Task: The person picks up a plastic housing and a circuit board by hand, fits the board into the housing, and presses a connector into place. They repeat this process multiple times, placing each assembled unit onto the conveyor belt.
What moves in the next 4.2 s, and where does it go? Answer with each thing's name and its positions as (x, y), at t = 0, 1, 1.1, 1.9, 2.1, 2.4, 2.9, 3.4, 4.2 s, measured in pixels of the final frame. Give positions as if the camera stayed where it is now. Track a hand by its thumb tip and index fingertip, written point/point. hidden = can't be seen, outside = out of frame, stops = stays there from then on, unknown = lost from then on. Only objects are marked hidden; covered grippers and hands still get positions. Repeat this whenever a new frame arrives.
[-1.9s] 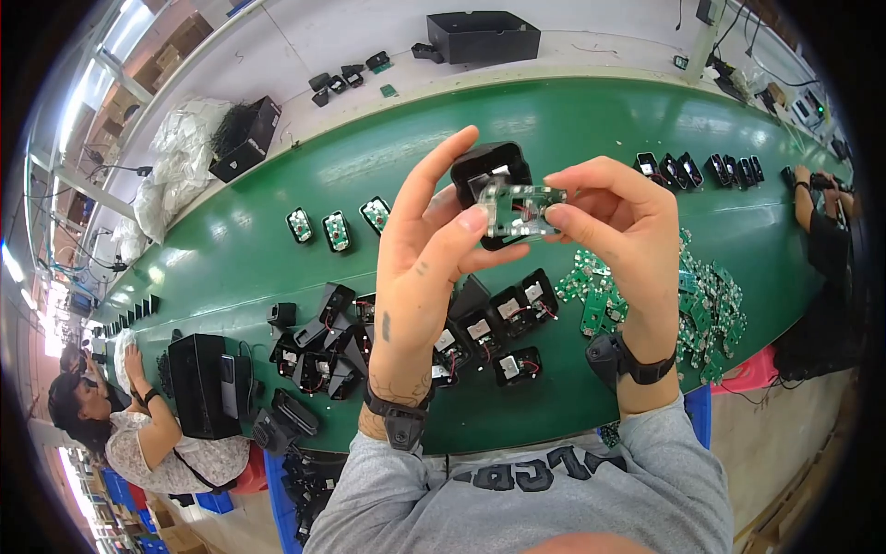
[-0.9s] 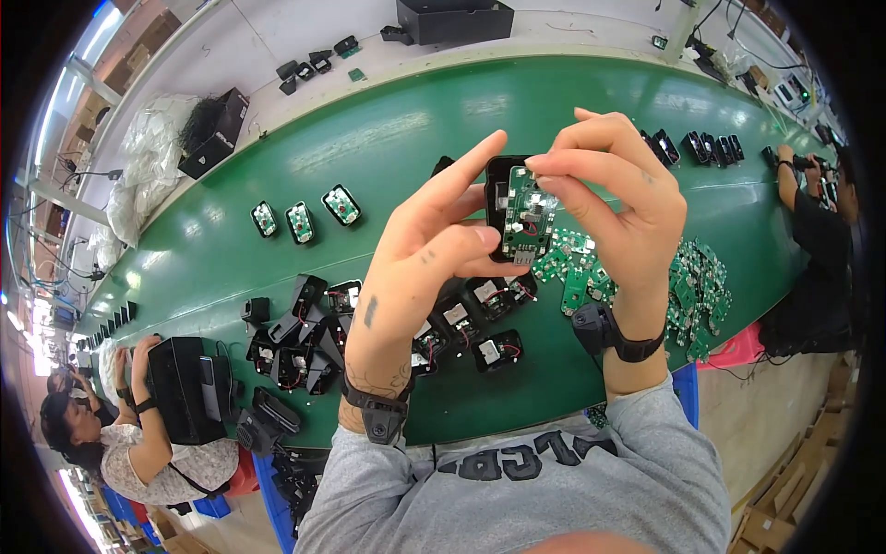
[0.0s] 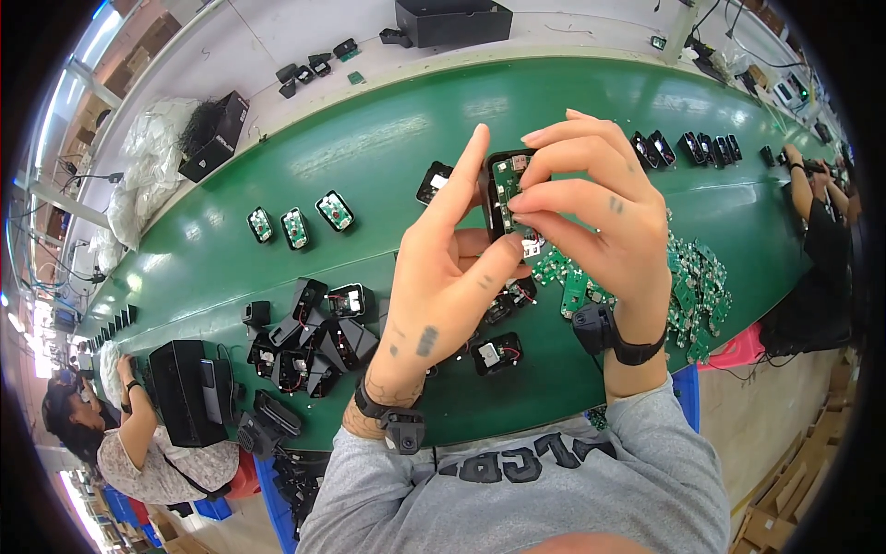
black plastic housing: (515, 202) (527, 205) (525, 207) (498, 196) (501, 201) (490, 203) (485, 205) (499, 210) (496, 206)
green circuit board: (518, 202) (526, 201) (524, 203) (501, 196) (502, 200) (491, 202) (507, 205) (527, 217) (520, 213)
left hand: (512, 241)/(475, 134) (538, 245)/(479, 130) (530, 246)/(485, 135) (547, 242)/(486, 135) (501, 227)/(479, 145) (472, 216)/(457, 154) (494, 235)/(461, 169) (513, 244)/(494, 181) (504, 235)/(484, 178)
right hand: (532, 213)/(530, 193) (515, 204)/(502, 142) (514, 209)/(506, 140) (528, 189)/(530, 189) (533, 193)/(531, 191) (535, 202)/(530, 196) (531, 222)/(537, 219) (549, 228)/(556, 228) (534, 221)/(543, 224)

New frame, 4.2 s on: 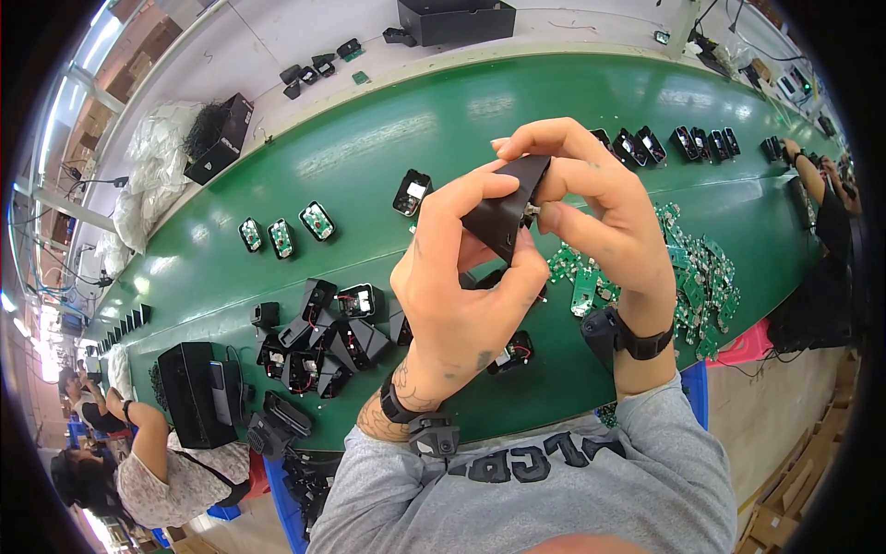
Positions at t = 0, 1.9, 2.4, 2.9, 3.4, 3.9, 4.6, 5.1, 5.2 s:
black plastic housing: (505, 205) (504, 191) (496, 188) (493, 188) (501, 193) (499, 196) (500, 204) (515, 229) (511, 218)
green circuit board: (530, 212) hidden (513, 188) (511, 189) (525, 195) (525, 198) (526, 202) (515, 229) (508, 218)
left hand: (514, 234)/(493, 177) (530, 230)/(503, 175) (508, 217)/(471, 157) (506, 219)/(468, 159) (520, 227)/(485, 167) (520, 228)/(485, 168) (518, 232)/(488, 178) (483, 230)/(491, 189) (486, 227)/(491, 186)
right hand: (544, 220)/(553, 222) (548, 201)/(555, 201) (547, 205)/(540, 184) (548, 208)/(546, 201) (552, 211)/(567, 211) (550, 208)/(566, 212) (536, 223)/(546, 198) (556, 268)/(545, 244) (551, 253)/(546, 238)

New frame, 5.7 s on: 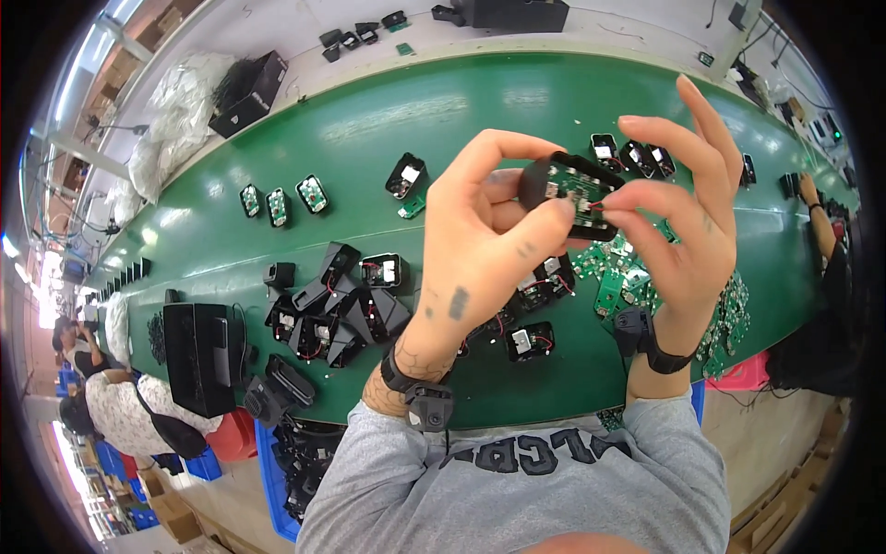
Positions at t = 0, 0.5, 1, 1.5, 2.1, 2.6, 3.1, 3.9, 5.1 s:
black plastic housing: (570, 195) (559, 179) (507, 119) (463, 168) stops
green circuit board: (580, 195) (575, 175) (513, 119) (463, 167) stops
black plastic housing: (406, 176) (406, 176) (406, 176) (406, 176) (403, 174) (618, 374) (452, 207) (463, 221) (489, 239)
green circuit board: (413, 206) (413, 206) (413, 206) (413, 206) (414, 186) (597, 337) (563, 203) (536, 247) (511, 230)
left hand: (566, 201)/(551, 153) (572, 199)/(537, 137) (498, 136)/(482, 98) (420, 179)/(418, 135) (389, 170)/(383, 148) (445, 237)/(437, 173) (482, 197)/(456, 101) (520, 198)/(511, 125) (496, 208)/(518, 122)
right hand: (611, 212)/(626, 200) (602, 182)/(606, 172) (633, 185)/(622, 153) (694, 165)/(683, 145) (570, 218)/(560, 183) (513, 319)/(505, 286) (552, 266)/(586, 199) (529, 302)/(565, 249) (536, 280)/(519, 230)

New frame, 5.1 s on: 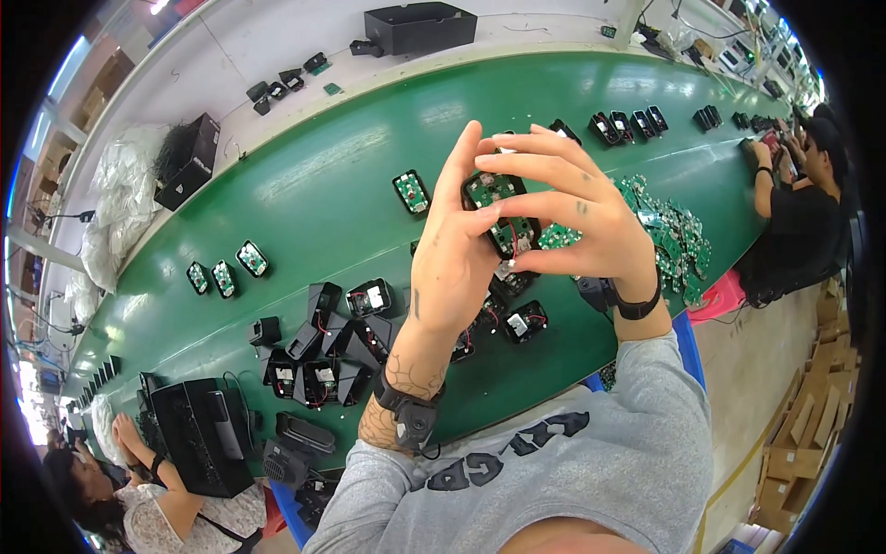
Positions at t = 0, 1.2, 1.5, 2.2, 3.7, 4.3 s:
black plastic housing: (500, 215) (500, 217) (488, 214) (517, 258) (497, 341) (513, 331)
green circuit board: (501, 213) (508, 213) hidden hidden (499, 341) (527, 335)
left hand: (482, 200)/(475, 128) (508, 229)/(462, 148) (470, 227)/(431, 160) (486, 262)/(443, 195) (505, 350)/(483, 318) (524, 346)/(500, 313)
right hand: (523, 258)/(502, 215) (511, 240)/(483, 179) (514, 235)/(494, 162) (541, 276)/(542, 198) (524, 360)/(522, 346) (541, 340)/(542, 335)

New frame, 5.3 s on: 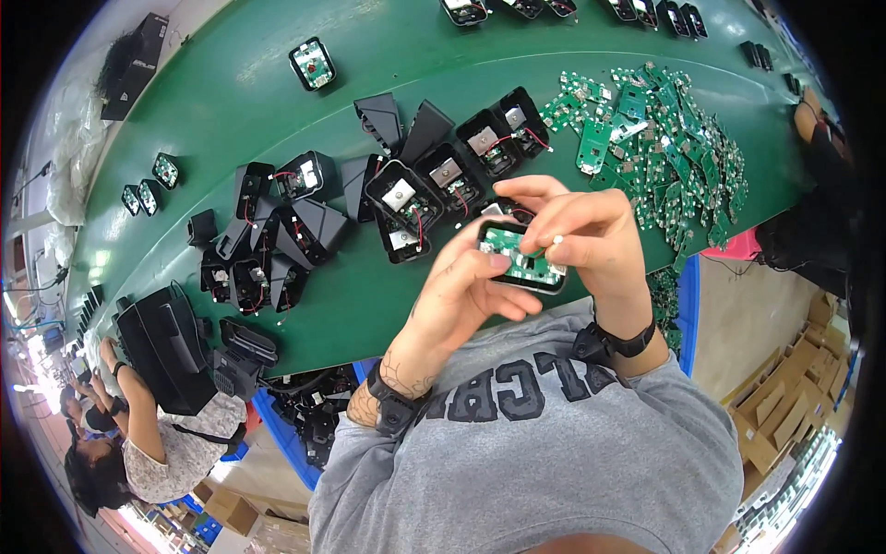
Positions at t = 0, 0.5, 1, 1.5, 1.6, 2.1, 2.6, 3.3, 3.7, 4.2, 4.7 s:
black plastic housing: (521, 256) (490, 236) (491, 243) (495, 245) (497, 242) (497, 257) (477, 255) (494, 243) (495, 245) (494, 266) (486, 210)
green circuit board: (521, 256) (504, 242) (511, 252) hidden hidden hidden hidden (549, 267) (539, 262) (529, 275) (542, 226)
left hand: (495, 259)/(515, 227) (497, 256)/(468, 208) (503, 264)/(477, 215) (510, 262)/(489, 221) (513, 260)/(491, 218) (514, 277)/(494, 231) (497, 273)/(488, 233) (528, 253)/(521, 213) (526, 253)/(524, 217) (510, 272)/(527, 251) (514, 238)/(495, 180)
right hand: (546, 258)/(540, 244) (529, 255)/(540, 250) (536, 257)/(545, 256) (531, 256)/(536, 254) (530, 254)/(537, 249) (526, 271)/(544, 249) (529, 286)/(554, 265) (584, 290)/(588, 269) (574, 310)/(565, 306) (555, 306)/(554, 291) (535, 227)/(542, 217)

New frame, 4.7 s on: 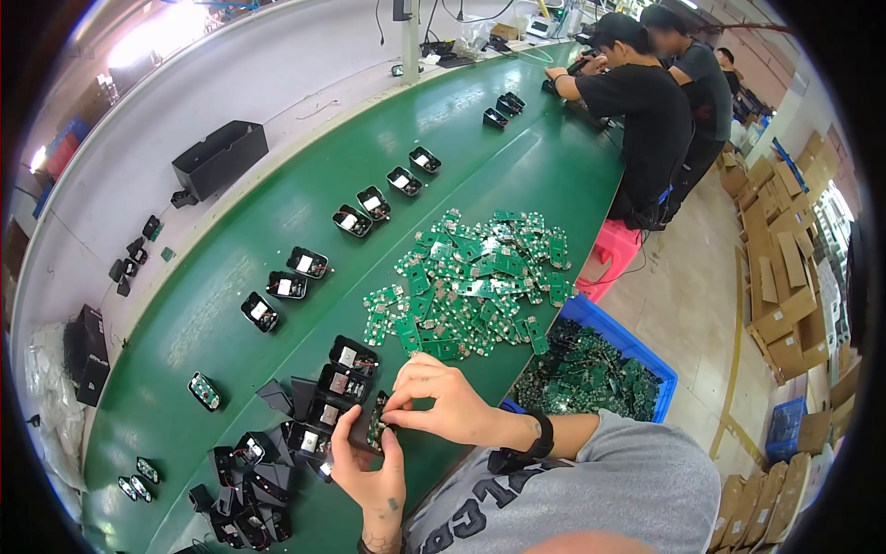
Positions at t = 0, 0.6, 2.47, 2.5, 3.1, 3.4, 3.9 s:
black plastic housing: (370, 422) (342, 414) (214, 372) stops
green circuit board: (378, 421) (347, 416) (213, 371) stops
black plastic housing: (259, 312) (259, 312) (353, 433) (359, 433) (377, 436) (383, 438) (396, 437)
green circuit board: hidden hidden (429, 375) (425, 376) (416, 450) (408, 440) (408, 432)
left hand: (387, 432)/(352, 406) (363, 422)/(327, 398) (329, 437)/(337, 391) (335, 437)/(340, 391) (361, 441)/(353, 397) (369, 442)/(359, 399) (381, 441)/(373, 400)
right hand: (391, 419)/(391, 410) (397, 436)/(366, 410) (423, 357)/(410, 344) (425, 359)/(415, 348) (419, 431)/(418, 413) (408, 420)/(408, 402) (410, 410)/(410, 395)

